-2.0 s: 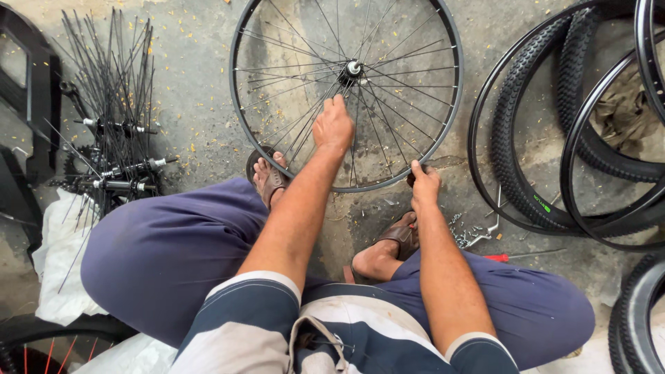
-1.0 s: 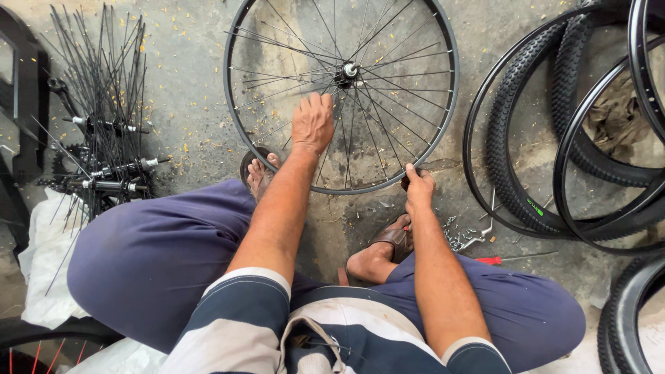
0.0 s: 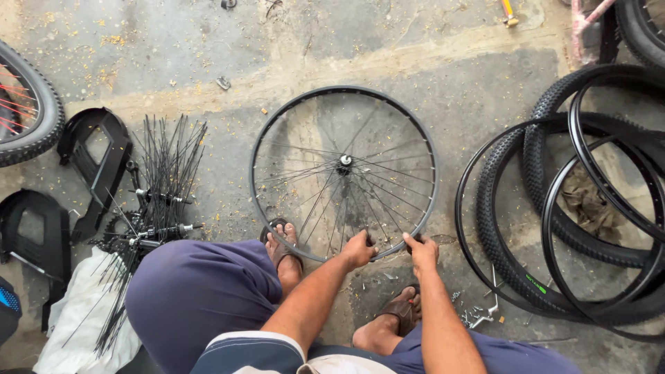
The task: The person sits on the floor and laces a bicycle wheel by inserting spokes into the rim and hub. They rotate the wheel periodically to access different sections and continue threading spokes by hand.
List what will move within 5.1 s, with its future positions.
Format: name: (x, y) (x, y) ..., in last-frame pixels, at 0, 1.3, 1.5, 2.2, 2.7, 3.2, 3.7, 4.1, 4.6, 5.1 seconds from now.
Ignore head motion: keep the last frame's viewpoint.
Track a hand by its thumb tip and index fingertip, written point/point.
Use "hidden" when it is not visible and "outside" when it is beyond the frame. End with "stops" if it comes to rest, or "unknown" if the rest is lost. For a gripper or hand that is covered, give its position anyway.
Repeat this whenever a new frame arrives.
spoked bicycle wheel with grey rim: (344, 171) (335, 173) (334, 174) (333, 183) (332, 184) (333, 182) (339, 173) (339, 170) (335, 175) (331, 174)
small dark spoke tool: (412, 245) (411, 260) (412, 263) (406, 268) (404, 264) (408, 258) (404, 263) (404, 258) stops
left hand: (380, 249)/(372, 242) (393, 234)/(385, 233) (392, 234)/(384, 234) (393, 239)/(387, 238) (394, 240)/(388, 239) (393, 241)/(388, 240) (397, 244)/(383, 234) (396, 240)/(385, 230) (389, 231)/(382, 227) (391, 247)/(389, 245)
right hand: (402, 230)/(405, 233) (411, 242)/(410, 242) (414, 242)/(410, 247) (404, 257)/(405, 253) (396, 252)/(398, 249) (398, 250)/(401, 245) (397, 251)/(398, 245) (396, 247)/(398, 242) stops

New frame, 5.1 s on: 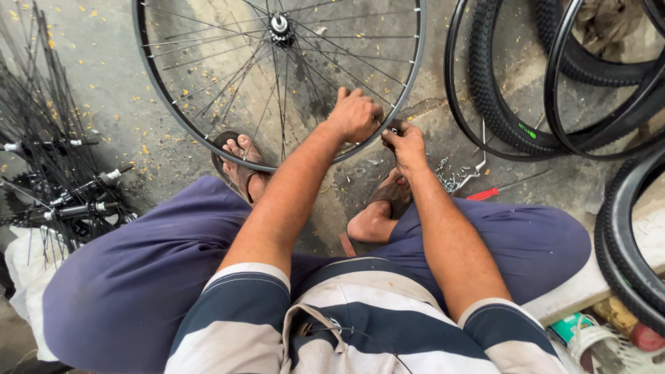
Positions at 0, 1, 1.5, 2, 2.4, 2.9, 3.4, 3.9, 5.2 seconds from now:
spoked bicycle wheel with grey rim: (279, 39) (280, 34) (280, 35) (278, 37) (278, 37) (285, 38) (299, 52) (299, 52) (300, 63)
left hand: (377, 125)/(375, 122) (376, 122)/(372, 121) (376, 122)/(373, 121) (376, 122)/(372, 120) (375, 122)/(371, 120) (394, 114)/(388, 107) (150, 90)/(128, 88) (137, 270)/(123, 243) (351, 128)/(340, 126)
right hand: (380, 127)/(382, 119) (376, 133)/(379, 120) (376, 133)/(379, 119) (376, 133)/(379, 120) (379, 131)/(380, 119) (388, 125)/(384, 123) (393, 126)/(394, 128) (394, 128)/(393, 129) (395, 128)/(387, 120)

